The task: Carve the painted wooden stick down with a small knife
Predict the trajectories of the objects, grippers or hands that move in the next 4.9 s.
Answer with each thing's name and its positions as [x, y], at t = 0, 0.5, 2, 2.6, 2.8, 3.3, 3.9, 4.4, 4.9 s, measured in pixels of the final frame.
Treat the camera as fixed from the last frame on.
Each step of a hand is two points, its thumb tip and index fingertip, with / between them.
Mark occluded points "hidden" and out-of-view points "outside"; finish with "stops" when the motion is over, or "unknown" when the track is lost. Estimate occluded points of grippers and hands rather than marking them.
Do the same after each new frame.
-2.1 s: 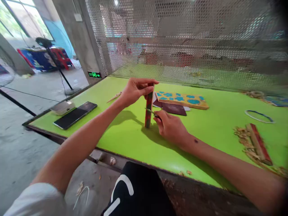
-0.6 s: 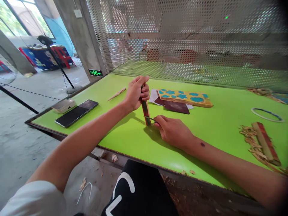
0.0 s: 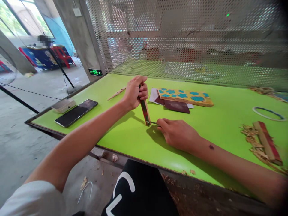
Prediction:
red and green painted wooden stick: [144, 104] [144, 105] [151, 109] [157, 107] [157, 109] [164, 99] [166, 97] [162, 98] [162, 99]
small carving knife: [156, 124] [161, 125] [161, 120] [167, 105] [167, 103] [168, 103] [168, 103] [165, 104] [165, 105]
left hand: [150, 71]/[140, 84] [149, 69]/[143, 83] [160, 84]/[159, 84] [169, 94]/[168, 85] [167, 104]/[164, 82] [175, 102]/[165, 97] [175, 102]/[166, 97] [168, 102]/[160, 105] [168, 103]/[157, 107]
right hand: [161, 128]/[160, 128] [164, 128]/[166, 129] [163, 123]/[160, 120] [167, 107]/[165, 100] [169, 105]/[167, 100] [168, 105]/[168, 104] [170, 104]/[173, 106] [177, 106]/[173, 107] [177, 107]/[173, 108]

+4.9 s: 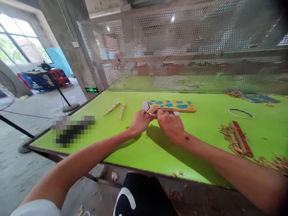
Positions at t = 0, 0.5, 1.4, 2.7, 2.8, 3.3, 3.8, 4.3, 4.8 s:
red and green painted wooden stick: [150, 111] [150, 108] [145, 107] [146, 113] [146, 113] [147, 114] [145, 113] stops
small carving knife: [155, 116] [155, 112] [174, 97] [164, 110] [165, 109] [152, 116] [150, 114] [152, 118] [153, 126]
left hand: [156, 114]/[148, 119] [157, 109]/[147, 118] [152, 104]/[139, 114] [147, 102]/[145, 94] [146, 101]/[145, 94] [148, 102]/[149, 96] [145, 99]/[144, 95] [143, 99]/[142, 95] [141, 99]/[140, 95]
right hand: [164, 116]/[162, 118] [165, 112]/[163, 113] [179, 101]/[178, 103] [164, 112]/[166, 109] [164, 111]/[165, 111] [155, 119]/[152, 117] [153, 119]/[149, 115] [153, 122]/[152, 121] [156, 128]/[156, 128]

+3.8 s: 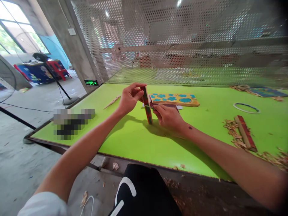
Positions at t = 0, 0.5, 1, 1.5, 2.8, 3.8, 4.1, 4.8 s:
small carving knife: [152, 107] [153, 111] [155, 119] [153, 114] [160, 122] [160, 123] [159, 121] [162, 115]
left hand: [147, 91]/[146, 87] [145, 91]/[144, 87] [142, 91]/[142, 87] [141, 90]/[140, 87] [141, 90]/[139, 88] [140, 90]/[138, 87] [146, 96]/[143, 86] [153, 114]/[154, 108]
right hand: [155, 112]/[151, 108] [155, 116]/[154, 114] [157, 121]/[157, 121] [155, 117]/[154, 115] [162, 124]/[163, 124] [162, 125]/[165, 126] [160, 123]/[160, 122] [164, 118]/[161, 117]

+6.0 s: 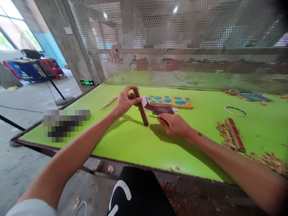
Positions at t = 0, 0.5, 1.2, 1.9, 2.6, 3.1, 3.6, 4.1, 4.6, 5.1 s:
red and green painted wooden stick: [141, 107] [145, 109] [144, 109] [143, 108] [142, 109] [141, 109] [140, 109] [141, 109] [148, 109] [148, 109]
small carving knife: [158, 117] [153, 114] [150, 116] [149, 116] [149, 125] [149, 119] [149, 124] [153, 125] [151, 112] [151, 115]
left hand: [143, 100]/[138, 90] [150, 102]/[150, 89] [149, 100]/[149, 88] [147, 100]/[147, 88] [144, 100]/[142, 90] [143, 99]/[142, 89] [140, 99]/[138, 91] [143, 100]/[142, 90] [152, 101]/[156, 89] [151, 100]/[155, 89]
right hand: [160, 120]/[157, 120] [154, 118]/[152, 116] [151, 120]/[149, 119] [151, 120]/[150, 119] [151, 128]/[152, 128] [150, 122]/[150, 122] [151, 127]/[153, 128] [155, 127]/[155, 128] [153, 116]/[152, 112] [153, 119]/[152, 119]

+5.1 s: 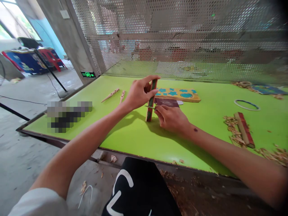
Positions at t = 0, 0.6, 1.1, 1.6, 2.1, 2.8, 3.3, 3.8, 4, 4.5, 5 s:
small carving knife: [154, 108] [154, 115] [153, 110] [152, 109] [154, 119] [152, 112] [154, 122] [153, 121] [154, 124] [155, 120] [153, 124]
left hand: [156, 91]/[160, 79] [156, 92]/[159, 81] [154, 91]/[157, 82] [151, 92]/[158, 84] [150, 92]/[155, 85] [155, 93]/[157, 85] stops
right hand: [156, 112]/[156, 112] [156, 118]/[157, 117] [156, 115]/[156, 116] [154, 113]/[155, 112] [157, 120]/[158, 121] [155, 115]/[155, 115] [157, 125]/[159, 126] [155, 123]/[156, 123] [156, 126]/[158, 127] [157, 122]/[158, 122] [156, 126]/[158, 127]

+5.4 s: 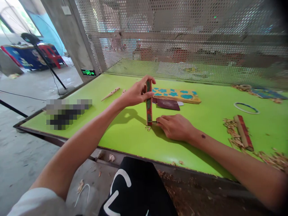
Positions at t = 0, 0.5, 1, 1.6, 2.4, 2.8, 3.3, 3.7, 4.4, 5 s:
red and green painted wooden stick: [149, 103] [150, 103] [149, 103] [148, 103] [149, 103] [149, 104] [148, 104] [149, 104] [151, 105] [154, 94]
small carving knife: [156, 122] [153, 116] [155, 124] [155, 125] [156, 125] [152, 118] [156, 122] [156, 121] [164, 114] [172, 105]
left hand: [154, 95]/[155, 85] [155, 95]/[158, 84] [154, 94]/[156, 84] [152, 94]/[154, 85] [152, 94]/[155, 85] [152, 94]/[155, 85] [152, 84]/[155, 82] [153, 83]/[151, 82] [155, 104]/[156, 96] [148, 100]/[148, 96]
right hand: [158, 124]/[159, 124] [155, 119]/[156, 119] [158, 126]/[160, 128] [157, 127]/[160, 129] [159, 128]/[160, 128] [154, 122]/[154, 119] [157, 124]/[156, 123] [157, 123]/[156, 123] [165, 118]/[160, 116] [173, 109]/[169, 105]

